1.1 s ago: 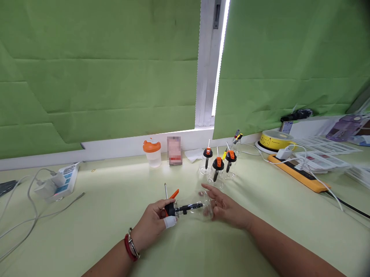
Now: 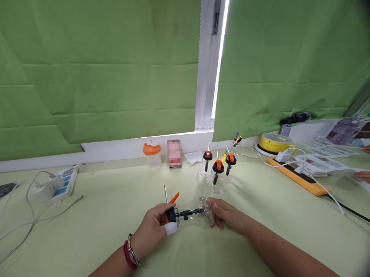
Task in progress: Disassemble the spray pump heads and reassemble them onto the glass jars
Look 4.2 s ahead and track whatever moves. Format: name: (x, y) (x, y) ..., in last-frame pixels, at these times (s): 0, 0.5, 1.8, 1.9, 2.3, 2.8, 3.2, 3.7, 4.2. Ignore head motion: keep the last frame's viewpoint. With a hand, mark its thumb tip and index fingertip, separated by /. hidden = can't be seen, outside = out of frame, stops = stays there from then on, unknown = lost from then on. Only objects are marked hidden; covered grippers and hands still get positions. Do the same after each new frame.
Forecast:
right hand: (211, 205)/(201, 207) (211, 210)/(198, 202) (209, 204)/(198, 195) (210, 210)/(199, 192) (208, 206)/(198, 196) (208, 209)/(197, 195) (209, 220)/(200, 191) (206, 208)/(199, 201) (206, 208)/(200, 204)

